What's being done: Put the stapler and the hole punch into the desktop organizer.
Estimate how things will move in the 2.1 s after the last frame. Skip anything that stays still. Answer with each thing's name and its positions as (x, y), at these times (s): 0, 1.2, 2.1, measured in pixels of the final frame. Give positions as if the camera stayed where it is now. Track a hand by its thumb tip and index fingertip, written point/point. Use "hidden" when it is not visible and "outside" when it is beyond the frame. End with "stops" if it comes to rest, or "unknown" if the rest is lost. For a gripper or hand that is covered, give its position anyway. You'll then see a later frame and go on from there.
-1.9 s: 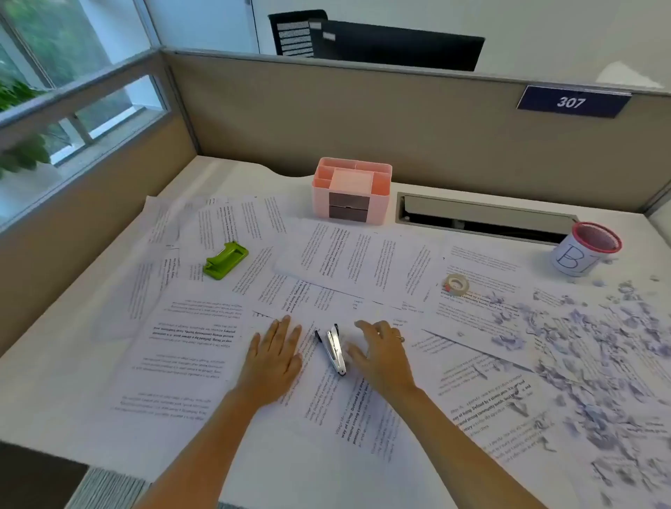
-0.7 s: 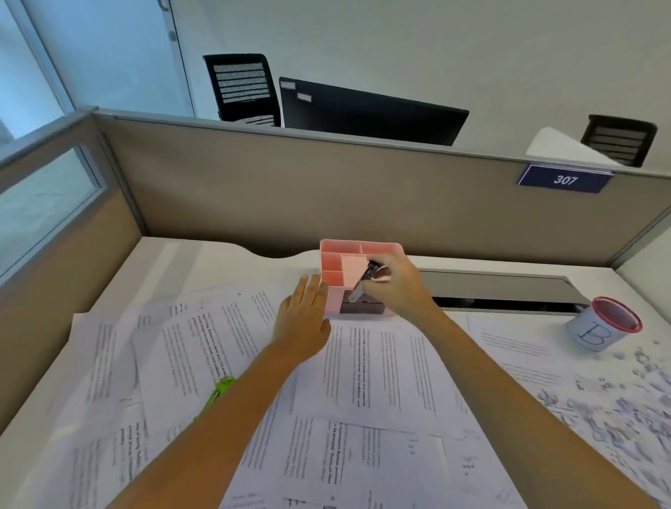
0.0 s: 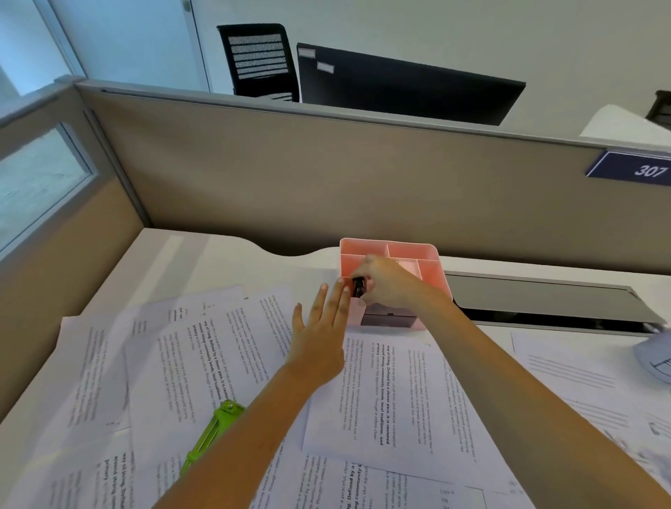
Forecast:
green hole punch: (213, 434) (229, 421) (356, 469)
left hand: (340, 338)/(344, 288) (240, 432)/(214, 427) outside/(353, 479)
right hand: (359, 301)/(352, 288) (389, 458)/(402, 418) (389, 494)/(376, 480)

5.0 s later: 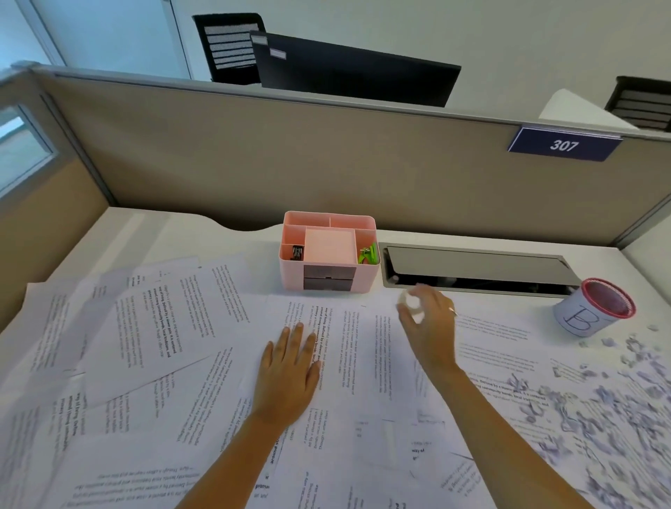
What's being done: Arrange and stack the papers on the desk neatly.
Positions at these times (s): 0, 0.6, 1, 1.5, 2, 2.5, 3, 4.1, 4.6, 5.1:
small roll of tape: (412, 305) (318, 238) stops
printed paper sheet: (351, 490) (351, 490) (351, 490) (351, 490) (351, 490) (326, 502) (329, 478) (311, 448) (316, 444) (299, 419)
printed paper sheet: (131, 477) (131, 477) (131, 477) (131, 477) (131, 477) (131, 477) (131, 477) (131, 477) (179, 472) (159, 354)
left hand: (317, 362)/(308, 334) (314, 362)/(307, 342) (315, 360)/(308, 339) (288, 459)/(281, 426) (285, 500)/(267, 460) (282, 504)/outside (241, 445)/(238, 435) outside/(46, 461) outside outside
right hand: (395, 301)/(402, 292) (311, 241)/(315, 241) (335, 273)/(336, 265) (357, 450)/(357, 442) outside/(350, 486) outside/(353, 486) (357, 471)/(363, 477) (297, 476)/(297, 484) (298, 469)/(300, 473) (285, 441)/(284, 444)

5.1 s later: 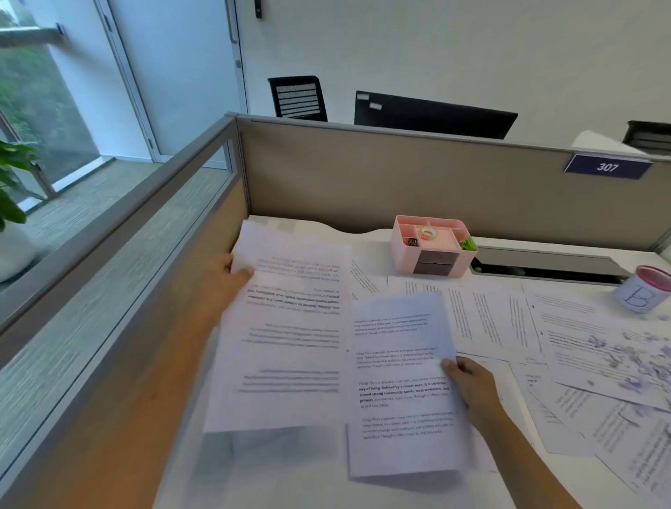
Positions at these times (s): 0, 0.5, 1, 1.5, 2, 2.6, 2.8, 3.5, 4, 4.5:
printed paper sheet: (404, 386) (407, 330) (409, 384) (408, 390) (402, 402) hidden hidden hidden hidden hidden
printed paper sheet: (285, 331) (346, 348) (334, 371) (344, 374) (335, 329) (383, 369) (382, 364) (391, 345) stops
printed paper sheet: (365, 275) (365, 275) (365, 275) (365, 275) (365, 275) (365, 275) (365, 275) (313, 290) (318, 290) (310, 238)
left hand: (249, 268)/(250, 271) (298, 318)/(279, 286) (354, 343)/(367, 316) (356, 326)/(361, 315) (305, 289)/(304, 297) (328, 340)/(329, 339) (292, 316)/(286, 308) (303, 282)/(292, 266) (303, 283)/(294, 265) (274, 216)/(273, 226)
right hand: (443, 361)/(440, 364) (425, 354)/(421, 355) (417, 352)/(423, 366) (415, 351)/(420, 366) (426, 351)/(416, 354) (421, 350)/(417, 356) (421, 350)/(417, 356) (424, 320)/(430, 336) stops

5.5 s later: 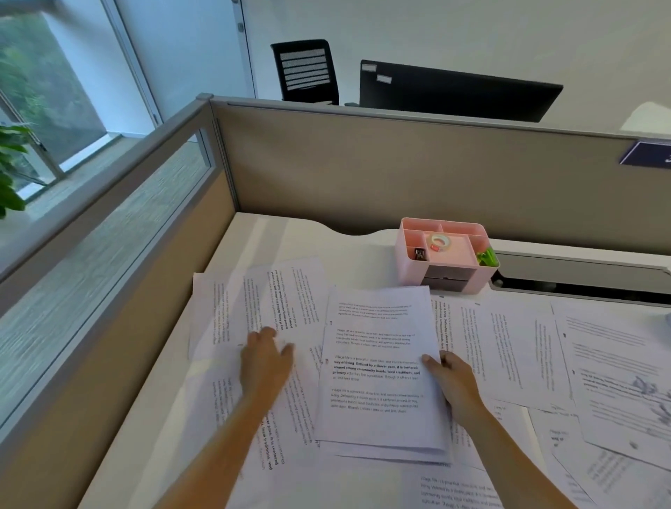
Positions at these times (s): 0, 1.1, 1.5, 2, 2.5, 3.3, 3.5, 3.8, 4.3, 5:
printed paper sheet: (380, 367) (374, 370) (376, 367) (382, 368) (425, 390) hidden hidden hidden hidden hidden
printed paper sheet: (260, 304) (270, 300) (268, 297) (257, 225) (341, 322) (376, 371) (386, 371) (386, 373) (383, 373) (398, 377)
printed paper sheet: (273, 420) (273, 420) (273, 420) (273, 420) (273, 420) (273, 420) (273, 420) (273, 420) (268, 416) (299, 322)
left hand: (282, 339)/(265, 331) (207, 336)/(206, 342) (245, 322)/(243, 326) (229, 243)/(232, 243) (288, 272)/(293, 271) (328, 319)/(319, 326) (343, 318)/(337, 327) (304, 330)/(299, 324) (280, 370)/(271, 351) (257, 298)/(254, 290)

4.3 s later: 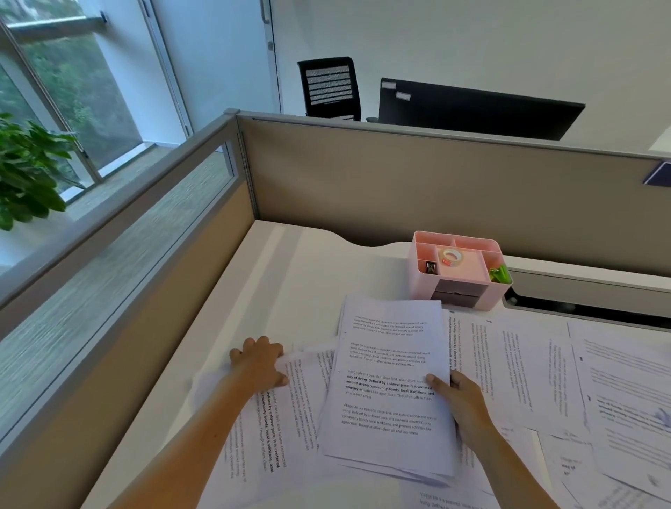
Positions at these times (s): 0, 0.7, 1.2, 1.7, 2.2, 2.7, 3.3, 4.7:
printed paper sheet: (388, 385) (402, 389) hidden hidden hidden hidden hidden hidden
printed paper sheet: (273, 420) (303, 337) (391, 406) (435, 425) (432, 437) (437, 439) (456, 440) hidden
printed paper sheet: hidden hidden hidden (321, 414) (319, 411) (300, 385) (318, 300) (433, 411)
left hand: (287, 375)/(279, 356) (268, 303)/(266, 295) (345, 358)/(345, 352) (309, 389)/(279, 368) (314, 395)/(297, 395) (255, 353)/(252, 356) (312, 198)/(309, 208) (335, 343)/(331, 329)
right hand: (426, 376)/(428, 374) (434, 367)/(426, 373) (422, 392)/(430, 380) (472, 411)/(475, 399) (469, 412)/(473, 401) (470, 411)/(474, 401) (471, 413)/(475, 403) (471, 409)/(472, 406)

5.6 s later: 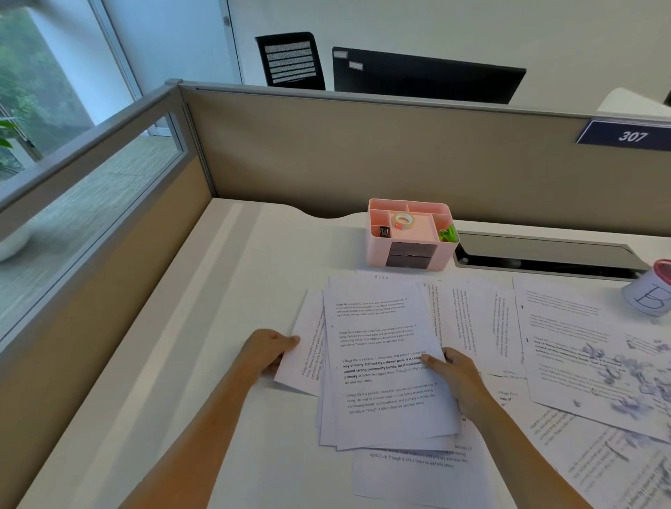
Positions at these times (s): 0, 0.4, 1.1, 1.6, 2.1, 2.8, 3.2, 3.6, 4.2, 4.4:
printed paper sheet: (388, 362) (391, 358) (390, 356) (408, 366) hidden hidden hidden hidden hidden hidden
printed paper sheet: (307, 344) (290, 337) (287, 343) (322, 300) (382, 356) (301, 356) (293, 343) (298, 343) (316, 365) (305, 389)
printed paper sheet: (451, 315) (451, 315) (451, 315) (451, 315) (451, 315) (451, 315) (451, 315) (434, 315) (508, 245) (399, 309)
left hand: (297, 341)/(289, 350) (241, 340)/(243, 338) (256, 344)/(251, 332) (279, 284)/(270, 275) (335, 331)/(331, 323) (266, 352)/(267, 348) (260, 338)/(260, 333) (262, 342)/(262, 337) (280, 360)/(283, 354) (282, 360)/(287, 358)
right hand: (420, 355)/(423, 358) (423, 355)/(426, 355) (424, 354)/(427, 354) (422, 353)/(425, 358) (422, 348)/(424, 346) (378, 358)/(379, 353) (459, 351)/(498, 352) (459, 353)/(485, 358) (573, 276)/(584, 276) (479, 268)/(483, 261)

